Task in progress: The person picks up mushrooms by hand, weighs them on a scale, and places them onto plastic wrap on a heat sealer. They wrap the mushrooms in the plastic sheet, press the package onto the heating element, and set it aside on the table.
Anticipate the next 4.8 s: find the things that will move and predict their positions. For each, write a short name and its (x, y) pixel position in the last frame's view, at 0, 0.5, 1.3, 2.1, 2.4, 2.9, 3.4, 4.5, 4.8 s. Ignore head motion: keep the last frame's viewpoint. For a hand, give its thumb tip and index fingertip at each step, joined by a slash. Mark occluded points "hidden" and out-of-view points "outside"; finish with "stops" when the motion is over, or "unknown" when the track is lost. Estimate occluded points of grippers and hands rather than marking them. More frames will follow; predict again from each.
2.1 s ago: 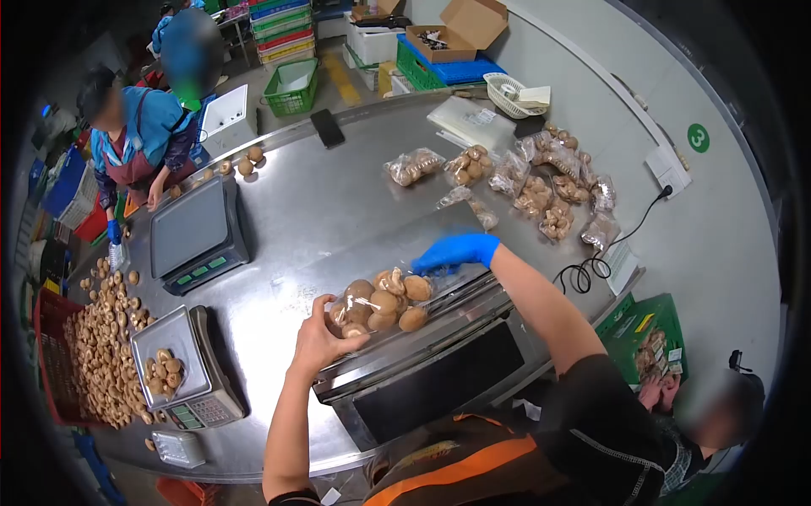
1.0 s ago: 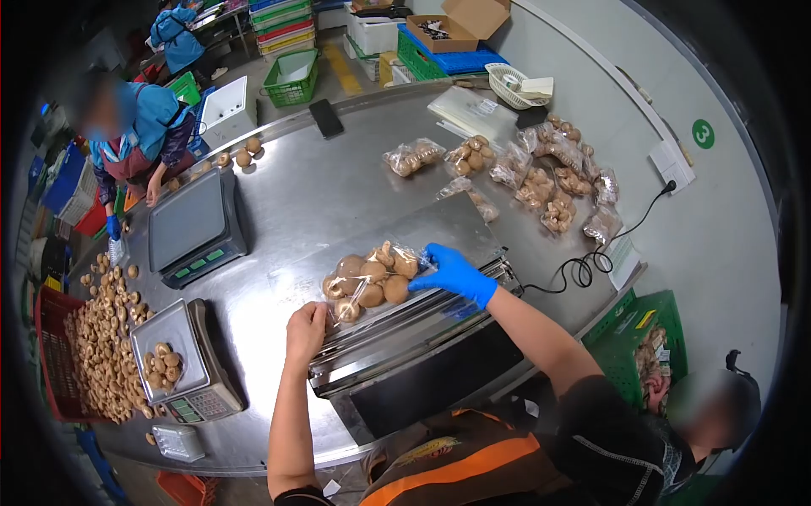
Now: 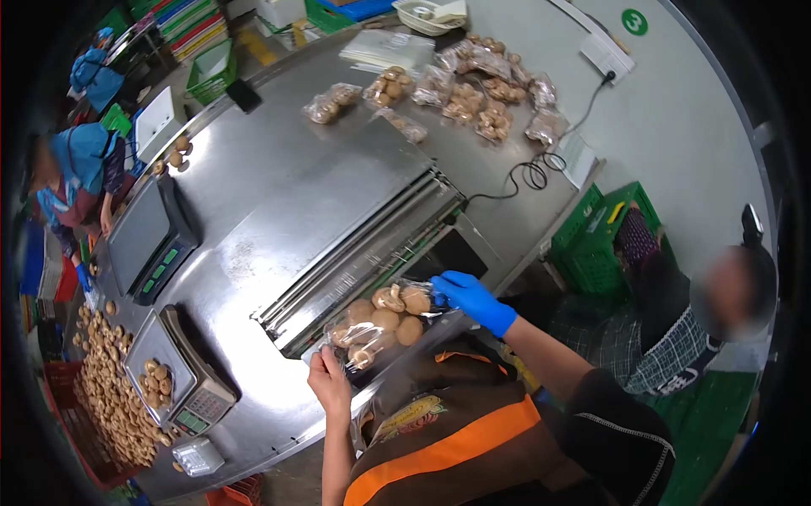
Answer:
clear tray of mushrooms: (380, 324) (391, 331) (389, 327) (390, 326) (392, 330) (394, 332) (390, 333) (423, 325) (451, 385)
clear plastic wrap: (376, 310) (367, 256) stops
left hand: (326, 348)/(337, 364) (335, 344)/(340, 352) (341, 340)/(343, 347) (342, 341)/(341, 348) (348, 344)/(345, 350) (347, 344)/(344, 351) (348, 346)/(345, 353) (374, 316)/(371, 321) (412, 380)/(403, 352)
right hand: (432, 285)/(431, 296) (447, 302)/(444, 306) (423, 320)/(433, 309) (427, 311)/(436, 315) (429, 312)/(441, 320) (444, 334)/(437, 331) (438, 331)/(434, 331) (464, 308)/(457, 307) (449, 401)/(444, 397)

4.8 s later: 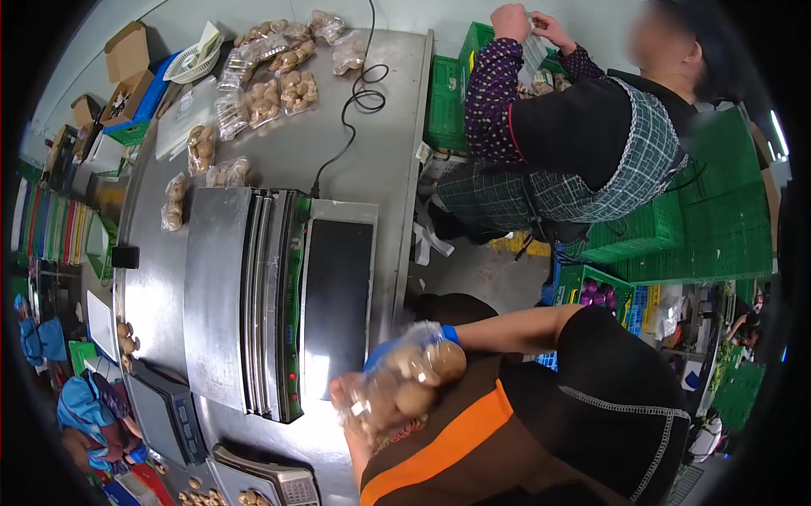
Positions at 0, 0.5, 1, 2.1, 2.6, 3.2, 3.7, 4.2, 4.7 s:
clear tray of mushrooms: (400, 383) (413, 392) (418, 381) (424, 386) (426, 381) (421, 363) (357, 298) (308, 143) (308, 143)
left hand: (365, 400)/(345, 377) (391, 391)/(405, 354) (400, 386)/(412, 353) (395, 384)/(403, 357) (399, 383)/(405, 359) (385, 400)/(380, 367) (319, 327)/(327, 309) (295, 400)/(295, 380) outside
right hand: (397, 409)/(392, 406) (365, 335)/(361, 337) (380, 306)/(379, 307) (411, 369)/(394, 366) (359, 360)/(364, 353) (422, 355)/(407, 356) (379, 275)/(365, 271) (256, 254)/(249, 274) (238, 494)/(239, 482)

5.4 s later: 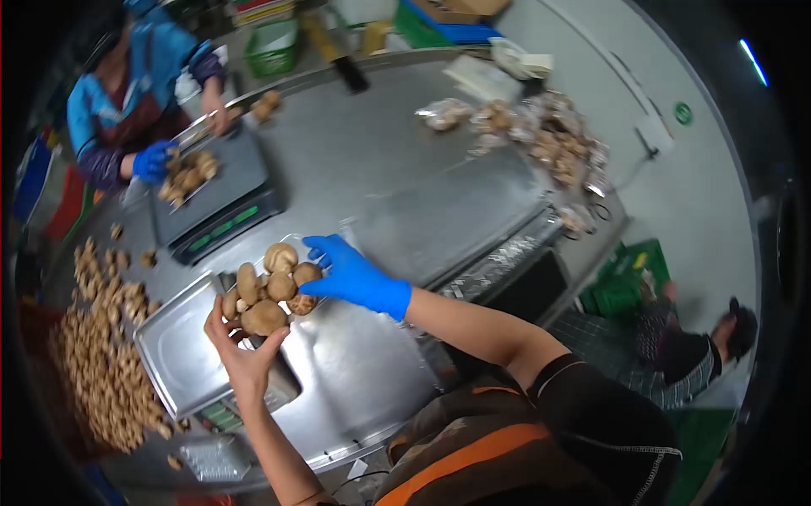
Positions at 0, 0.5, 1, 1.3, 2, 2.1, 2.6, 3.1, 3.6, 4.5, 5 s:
clear tray of mushrooms: (270, 291) (455, 213) (463, 216) (463, 216) (460, 221) (461, 222) (445, 226) (488, 311) (503, 335) (506, 362) (600, 158)
clear plastic wrap: (494, 268) (494, 268) (474, 274) (484, 277) (449, 203) (453, 214) (454, 243) (492, 298) (482, 271) stops
left hand: (288, 331)/(221, 296) (472, 238)/(409, 207) (440, 308)/(425, 317) (444, 308)/(448, 327) (467, 253)/(432, 210) (469, 258)/(436, 208) (420, 254)/(421, 256) (466, 333)/(469, 349) (486, 327)/(480, 336) (547, 356)/(544, 353) (343, 319)/(340, 314)
right hand: (306, 290)/(307, 241) (478, 216)/(473, 194) (524, 239)/(533, 240) (536, 237)/(546, 248) (477, 172)/(463, 181) (486, 192)/(471, 191) (493, 193)/(489, 195) (537, 282)/(535, 290) (559, 312)/(556, 319) (588, 340)/(576, 324) (554, 229)/(547, 238)

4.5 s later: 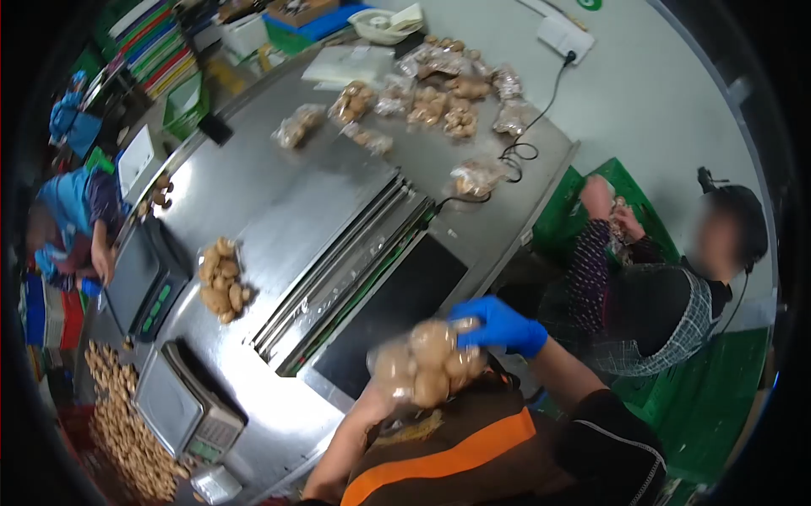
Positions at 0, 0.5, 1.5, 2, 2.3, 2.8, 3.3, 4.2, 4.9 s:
clear tray of mushrooms: (427, 362) (498, 95) stops
clear tray of mushrooms: (223, 280) (223, 280) (223, 280) (244, 264) (276, 250) (281, 249) (281, 249) (288, 250) (375, 333)
clear plastic wrap: (340, 272) (340, 272) (340, 272) (340, 272) (340, 272) (330, 285) (255, 223) (310, 263) (354, 321)
left hand: (410, 371)/(415, 364) (226, 360)/(236, 353) (218, 309)/(180, 319) (268, 279)/(218, 253) (290, 284)/(231, 235) (273, 336)/(275, 348) (167, 260)/(182, 239) (267, 285)/(238, 268) (319, 358)/(329, 373)
right hand: (458, 347)/(445, 326) (441, 199)/(438, 212) (296, 175)/(295, 174) (230, 250)/(233, 235) (270, 216)/(280, 208) (363, 233)/(376, 233) (274, 132)/(260, 150) (317, 198)/(319, 198) (406, 277)/(410, 282)

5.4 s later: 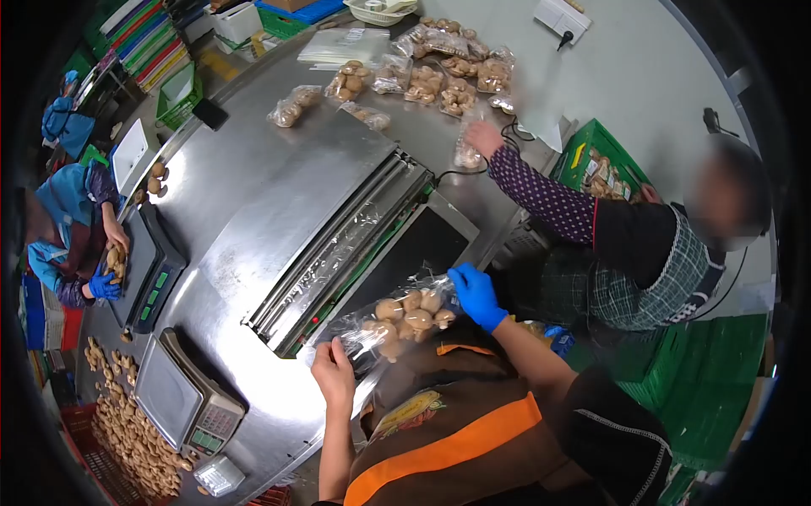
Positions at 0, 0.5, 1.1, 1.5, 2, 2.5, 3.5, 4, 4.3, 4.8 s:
clear tray of mushrooms: (405, 319) (406, 354) (404, 386) hidden hidden hidden hidden hidden hidden hidden
clear tray of mushrooms: (115, 262) (115, 262) (115, 262) (115, 262) (115, 262) (115, 262) (115, 262) (122, 276) (122, 272) (238, 233)
left hand: (335, 337)/(338, 349) (383, 336)/(384, 333) (420, 365)/(435, 362) (365, 339)/(377, 328) (210, 380)/(215, 376) (108, 319)/(107, 318) (94, 306)/(97, 307) (101, 284)/(110, 287) (101, 285)/(107, 286) (199, 246)/(204, 248)
right hand: (447, 273)/(452, 274) (420, 372)/(402, 352) (455, 375)/(432, 347) (439, 167)/(412, 181) (194, 227)/(189, 239) (139, 242)/(141, 246) (110, 247)/(120, 245) (107, 266)/(120, 252) (109, 255)/(122, 244) (221, 207)/(244, 193)

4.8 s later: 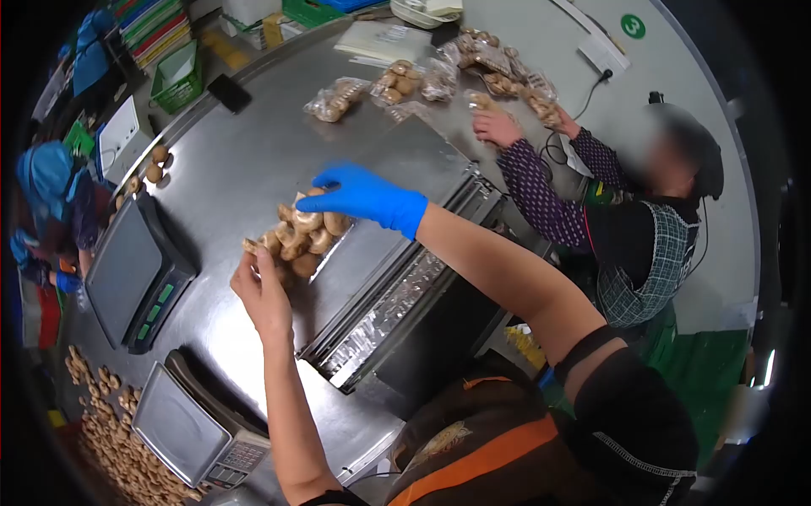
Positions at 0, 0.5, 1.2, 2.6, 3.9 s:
clear tray of mushrooms: (299, 237) (326, 246) (329, 233) (341, 241) (417, 312)
clear plastic wrap: (387, 316) (396, 292) (408, 260) (347, 206) (418, 295)
left hand: (259, 252)/(252, 253) (296, 255)/(278, 255) (317, 350)/(314, 355) (346, 278)/(297, 237) (376, 350)/(388, 366)
right hand: (299, 207)/(313, 192) (350, 210)/(352, 194) (450, 199)/(448, 197) (339, 176)/(347, 186) (452, 258)/(451, 267)

